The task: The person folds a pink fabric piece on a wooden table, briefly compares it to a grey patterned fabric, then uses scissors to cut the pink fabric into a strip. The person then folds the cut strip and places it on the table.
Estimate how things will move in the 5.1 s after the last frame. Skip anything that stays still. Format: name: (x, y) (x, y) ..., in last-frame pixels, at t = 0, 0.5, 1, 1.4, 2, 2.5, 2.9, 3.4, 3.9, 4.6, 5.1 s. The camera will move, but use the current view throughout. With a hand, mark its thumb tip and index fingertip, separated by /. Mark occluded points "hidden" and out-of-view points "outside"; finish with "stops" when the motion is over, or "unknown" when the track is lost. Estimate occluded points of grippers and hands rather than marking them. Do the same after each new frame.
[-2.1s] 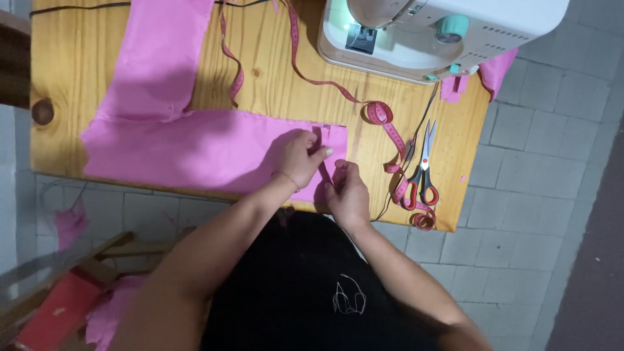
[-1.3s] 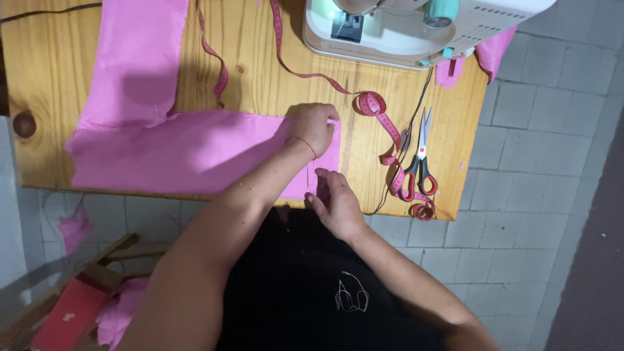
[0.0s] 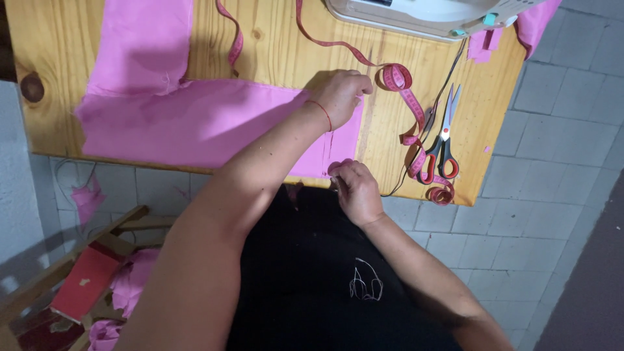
pink fabric piece: (219, 124) (219, 124) (219, 123) (219, 125) (225, 128) (213, 129) (213, 129) (201, 120) (195, 122) (224, 127) (224, 127)
left hand: (355, 100)/(367, 95) (352, 101)/(366, 95) (350, 127)/(364, 110) (340, 143)/(353, 106) (355, 154)/(364, 113) (343, 143)/(340, 94) (89, 105)/(57, 88) (112, 92)/(96, 87) (61, 83)/(69, 84) (208, 151)/(183, 87) (252, 156)/(236, 94)
right hand: (329, 177)/(331, 177) (331, 180)/(332, 179) (352, 150)/(354, 132) (341, 146)/(351, 116) (317, 206)/(335, 162) (344, 158)/(356, 125) (288, 137)/(340, 92) (279, 126)/(330, 89) (275, 121)/(328, 87) (291, 132)/(337, 92) (289, 128)/(340, 92)

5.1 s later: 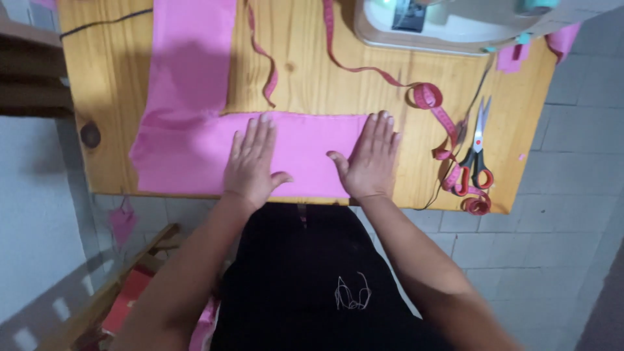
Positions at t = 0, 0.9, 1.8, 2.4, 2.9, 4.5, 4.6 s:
left hand: (291, 181)/(274, 125) (360, 186)/(383, 148) (387, 169)/(401, 129) (387, 174)/(401, 123) (370, 180)/(380, 123) outside outside
right hand: (327, 153)/(375, 115) (370, 236)/(366, 215) (367, 225)/(367, 202) (369, 229)/(370, 204) (370, 222)/(374, 195) (381, 150)/(381, 120) (404, 159)/(381, 99)

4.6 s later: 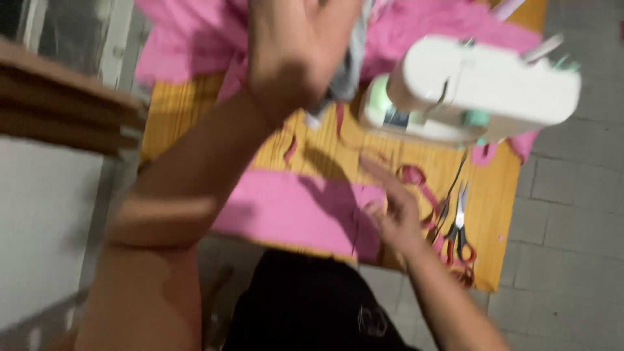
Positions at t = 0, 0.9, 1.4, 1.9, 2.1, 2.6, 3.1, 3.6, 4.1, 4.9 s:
grey patterned garment: (343, 63) (311, 228) (294, 179) (307, 163) (307, 182) (307, 201) (313, 201) (316, 200) (317, 197) (325, 213)
left hand: (335, 28)/outside (298, 197)/(298, 198) (286, 188)/(290, 172) (235, 120)/(236, 104) (235, 156)/(232, 148) (206, 173)/(218, 171) (214, 198)/(212, 158) (225, 188)/(217, 184) (221, 190)/(211, 190) (212, 207)/(212, 193)
right hand: (376, 206)/(365, 165) (333, 248)/(326, 212) (306, 224)/(315, 204) (381, 227)/(391, 211) (406, 218)/(412, 210) (397, 205)/(408, 190) (417, 186)/(426, 188) (410, 197)/(416, 201) (399, 199)/(415, 206) (441, 207)/(443, 204)

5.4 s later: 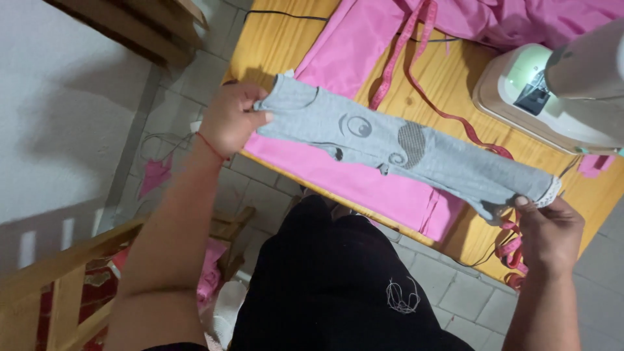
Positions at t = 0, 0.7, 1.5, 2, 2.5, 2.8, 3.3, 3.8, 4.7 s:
grey patterned garment: (395, 148) (381, 170) (354, 173) (354, 202) (355, 168) (345, 164) (350, 164) (347, 164) (363, 170)
left hand: (271, 115)/(266, 104) (260, 110)/(260, 93) (252, 126)/(248, 108) (238, 151)/(239, 148) (265, 116)/(256, 106) (262, 118)/(254, 115) (258, 116)/(250, 119) (257, 109)/(252, 112) (274, 118)/(262, 113)
right hand: (517, 200)/(523, 190) (505, 198)/(503, 194) (471, 217)/(477, 206) (470, 246)/(472, 222) (450, 214)/(483, 197) (439, 203)/(452, 205) (459, 199)/(461, 187) (460, 200)/(457, 201) (454, 197)/(457, 204)

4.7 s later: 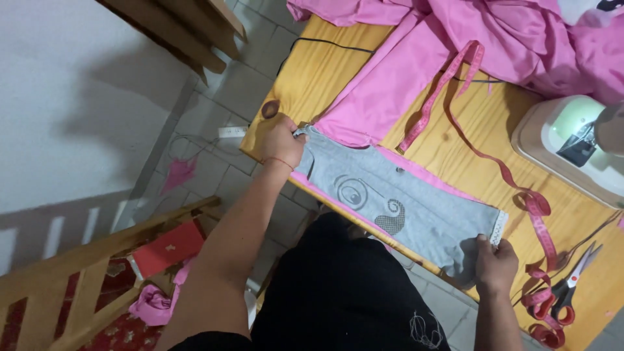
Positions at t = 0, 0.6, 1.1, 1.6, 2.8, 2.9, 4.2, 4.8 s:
pink fabric piece: (395, 158) (395, 158) (395, 158) (395, 158) (355, 172) (366, 181) stops
grey patterned garment: (390, 198) (377, 196) (374, 191) (377, 190) (524, 95) (524, 95) hidden hidden
left hand: (308, 137)/(297, 132) (302, 134)/(289, 127) (296, 134)/(285, 132) (286, 138)/(284, 131) (469, 181)/(486, 177) (458, 202)/(463, 203) (480, 251)/(465, 247) (465, 259)/(450, 255)
right hand: (481, 236)/(484, 243) (484, 235)/(488, 241) (495, 231)/(497, 235) (494, 250)/(496, 240) (475, 270)/(486, 267) (466, 273)/(478, 272) (459, 279)/(466, 276) (461, 278)/(469, 277)

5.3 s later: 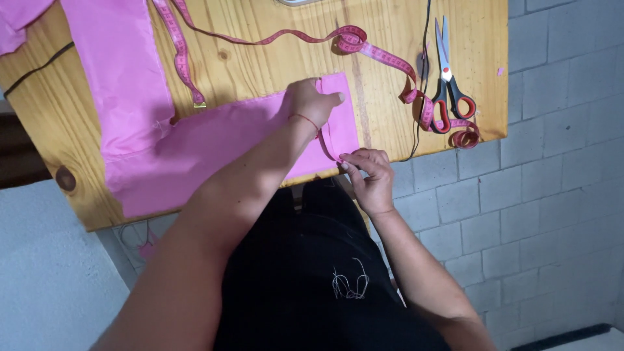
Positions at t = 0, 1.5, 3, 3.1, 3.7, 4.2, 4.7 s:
left hand: (336, 96)/(325, 92) (331, 160)/(361, 108) (339, 139)/(355, 91) (352, 139)/(357, 89) (354, 139)/(348, 85) (354, 138)/(349, 86) (353, 145)/(350, 88)
right hand: (342, 162)/(342, 155) (340, 168)/(338, 155) (329, 204)/(350, 155) (330, 203)/(349, 156) (337, 204)/(351, 160) (349, 195)/(357, 164) (436, 115)/(461, 101)

